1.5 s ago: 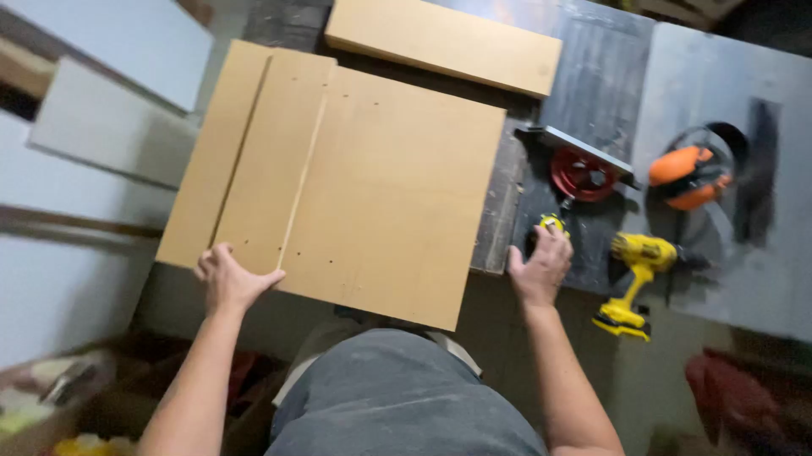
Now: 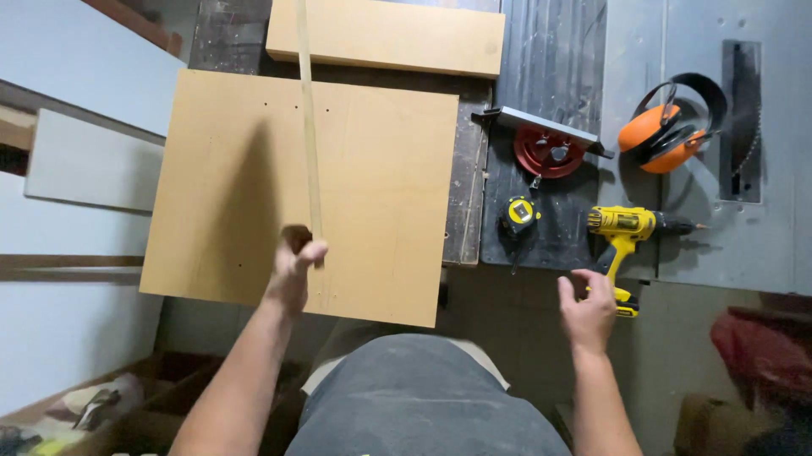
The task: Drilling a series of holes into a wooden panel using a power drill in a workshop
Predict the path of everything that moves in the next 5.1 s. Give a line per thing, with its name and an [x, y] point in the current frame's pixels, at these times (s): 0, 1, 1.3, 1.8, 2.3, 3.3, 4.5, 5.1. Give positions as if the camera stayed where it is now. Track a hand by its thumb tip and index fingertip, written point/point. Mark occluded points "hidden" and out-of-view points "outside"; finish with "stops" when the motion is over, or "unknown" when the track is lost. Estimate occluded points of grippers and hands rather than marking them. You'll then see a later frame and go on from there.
yellow cordless drill: [624, 225] [611, 278] [409, 300] [261, 315] [293, 363] [314, 381] [320, 379] [326, 381]
large tan wooden panel: [304, 193] [304, 193] [304, 193] [317, 193] [309, 209] stops
narrow tan board with holes: [308, 127] [317, 88] [305, 110] stops
left hand: [327, 244]/[311, 239] [333, 134]/[294, 99] [375, 377]/[398, 336] [258, 345]/[273, 319] [268, 387]/[279, 371] [284, 409]/[295, 381] [292, 406]/[299, 383] [302, 406]/[302, 392]
right hand: [562, 281]/[573, 274] [578, 322]/[599, 322] [394, 356]/[423, 340] [436, 292]/[446, 294] [393, 353]/[395, 359] [386, 346]/[385, 351] [380, 333]/[374, 344] [380, 332]/[374, 348]

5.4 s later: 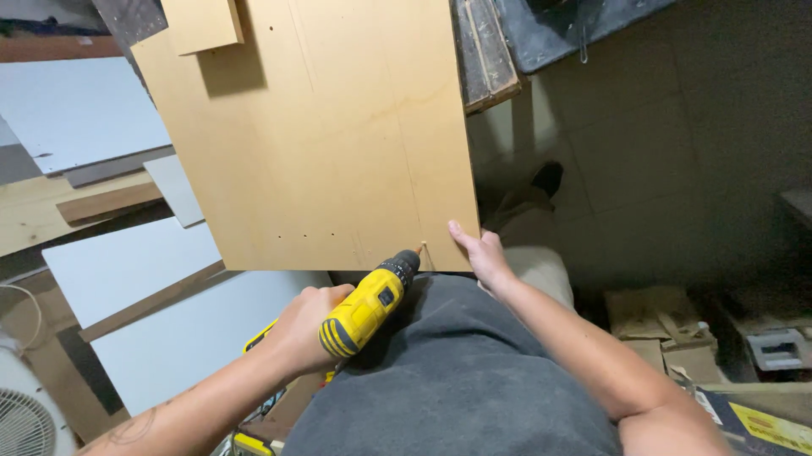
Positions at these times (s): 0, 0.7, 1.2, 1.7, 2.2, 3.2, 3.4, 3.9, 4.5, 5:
yellow cordless drill: [369, 303] [374, 296] [335, 327] [288, 306] [286, 300] [299, 292] [295, 288] [298, 292] [298, 279] [236, 314]
large tan wooden panel: [318, 129] [316, 128] [310, 128] [313, 121] [314, 125] [321, 124] [319, 123] [321, 124] [318, 122] [317, 110]
left hand: [352, 331]/[344, 325] [365, 325]/[366, 307] [317, 390]/[315, 356] [288, 353]/[283, 330] [289, 350]/[286, 320] [289, 330]/[290, 313] [285, 324]/[285, 310] [287, 326]/[289, 312] [296, 316]/[296, 301] [232, 354]/[239, 336]
right hand: [450, 225]/[446, 226] [438, 218]/[445, 233] [451, 220]/[456, 221] [452, 214]/[456, 220] [453, 210]/[459, 215] [459, 212]/[466, 219] [458, 214]/[465, 220] [457, 213]/[465, 221] [454, 211]/[462, 221] [464, 194]/[475, 191]

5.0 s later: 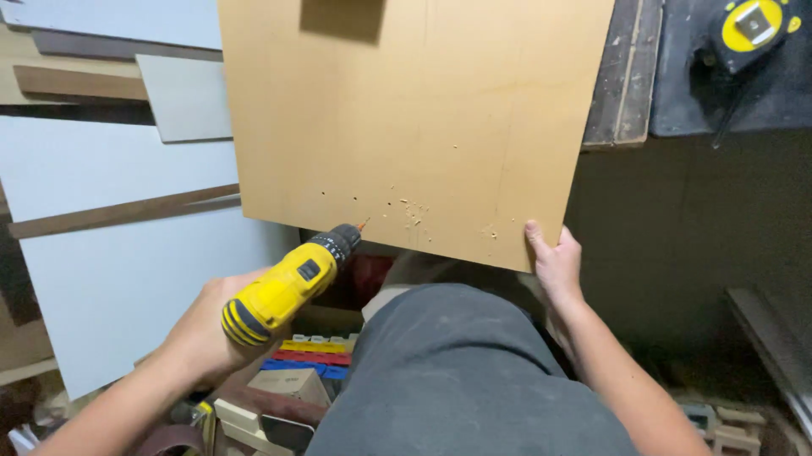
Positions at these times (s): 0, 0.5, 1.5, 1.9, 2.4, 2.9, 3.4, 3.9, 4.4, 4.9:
yellow cordless drill: [292, 282] [264, 248] [271, 248] [276, 251] [276, 246] [277, 246] [276, 238] [284, 233] [232, 243] [218, 246]
large tan wooden panel: [409, 89] [420, 90] [422, 93] [423, 96] [424, 96] [425, 99] [424, 99] [425, 94] [429, 92] [450, 98]
left hand: [282, 325]/[289, 307] [251, 282]/[248, 270] [252, 272]/[249, 264] [256, 276]/[256, 269] [260, 276]/[263, 266] [255, 272]/[261, 269] [259, 265]/[266, 261] [271, 259]/[271, 257] [216, 276]/[214, 266] [201, 272]/[215, 262]
right hand: [531, 223]/[534, 220] [485, 251]/[480, 256] [556, 215]/[559, 204] [555, 219]/[556, 218] [550, 226]/[552, 225] [550, 228]/[553, 226] [549, 229]/[552, 228] [548, 225]/[550, 225] [549, 223]/[569, 247] [572, 220]/[592, 242]

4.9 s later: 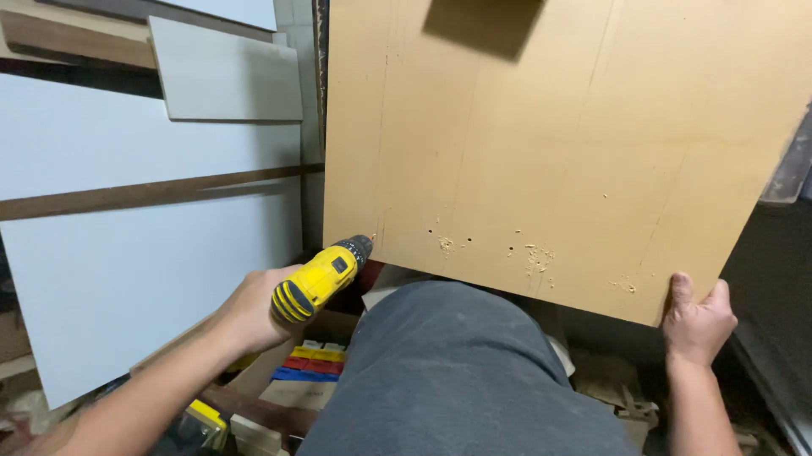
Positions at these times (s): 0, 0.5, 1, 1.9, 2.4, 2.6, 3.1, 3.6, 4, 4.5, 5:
yellow cordless drill: [321, 277] [320, 274] [329, 278] [331, 280] [324, 270] [325, 272] [326, 270] [330, 265] [337, 261] [313, 261] [279, 232]
large tan wooden panel: [548, 124] [551, 129] [554, 126] [558, 126] [557, 126] [556, 127] [555, 126] [558, 121] [556, 116] [555, 120] [530, 131]
left hand: [306, 309]/[316, 295] [306, 307]/[314, 296] [311, 308]/[312, 302] [313, 312]/[315, 304] [314, 304]/[320, 296] [312, 303]/[317, 300] [315, 301]/[319, 298] [316, 297]/[323, 289] [327, 292]/[334, 278] [301, 304]/[301, 289] [293, 276]/[292, 246]
right hand: [680, 273]/[693, 296] [683, 276]/[700, 308] [692, 276]/[695, 294] [692, 277]/[692, 298] [695, 276]/[695, 294] [693, 276]/[695, 296] [694, 275]/[696, 293] [692, 271]/[695, 290] [691, 267]/[691, 287] [690, 269]/[695, 292] [529, 258]/[600, 234]

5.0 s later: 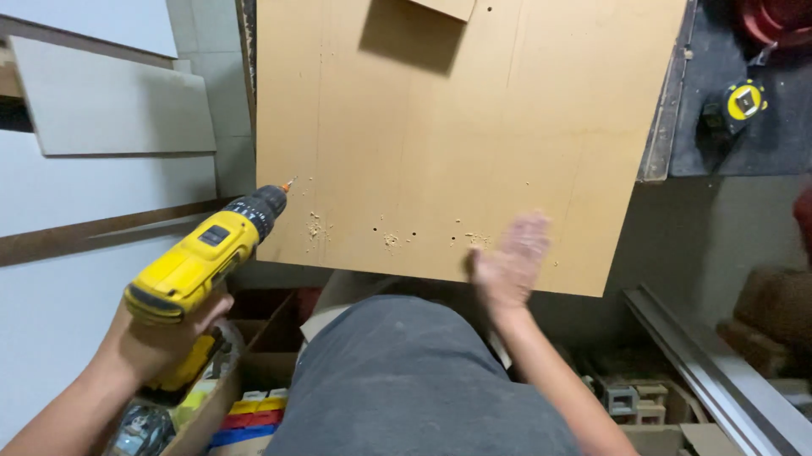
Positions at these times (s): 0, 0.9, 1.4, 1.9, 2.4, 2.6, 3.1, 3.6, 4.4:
yellow cordless drill: [206, 256] [169, 311] [151, 338] [134, 331] [109, 251] [101, 210] [81, 161] [68, 161] [58, 228]
large tan wooden panel: [459, 132] [459, 132] [459, 132] [459, 132] [459, 142] [455, 139] [448, 187] [453, 199] [419, 122]
narrow tan board with holes: [447, 6] outside outside outside outside outside outside outside hidden
right hand: [470, 247]/[527, 216] outside outside [380, 270]/[381, 275] [384, 257]/[386, 277] [378, 246]/[384, 261] [429, 315]/[436, 327] [487, 326]/[460, 329] [532, 183]/[550, 196]

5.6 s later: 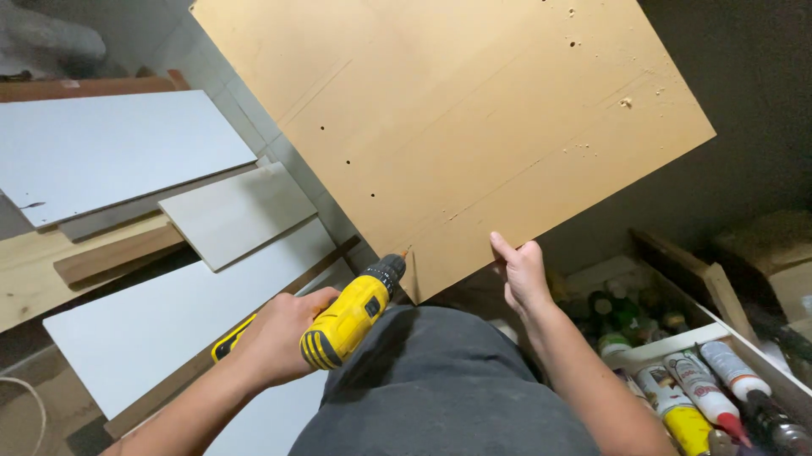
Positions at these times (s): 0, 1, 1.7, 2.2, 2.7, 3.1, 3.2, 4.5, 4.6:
yellow cordless drill: [351, 314] [362, 317] [370, 308] [366, 304] [370, 298] [373, 300] [373, 300] [309, 285] [333, 281]
large tan wooden panel: [447, 79] [448, 80] [457, 83] [459, 80] [458, 80] [456, 83] [458, 82] [503, 84] [503, 82]
left hand: [329, 337]/[333, 326] [353, 339]/[341, 329] [358, 331]/[346, 325] [353, 330]/[347, 323] [356, 324]/[351, 320] [358, 326]/[352, 320] [360, 324]/[354, 319] [303, 328]/[308, 308] [323, 324]/[327, 300]
right hand: [490, 234]/[523, 259] [470, 245]/[467, 265] [469, 243]/[488, 276] [469, 244]/[485, 275] [470, 244]/[492, 276] [470, 245]/[492, 276] [471, 244]/[492, 275] [559, 251]/[567, 259] [561, 246]/[557, 241]

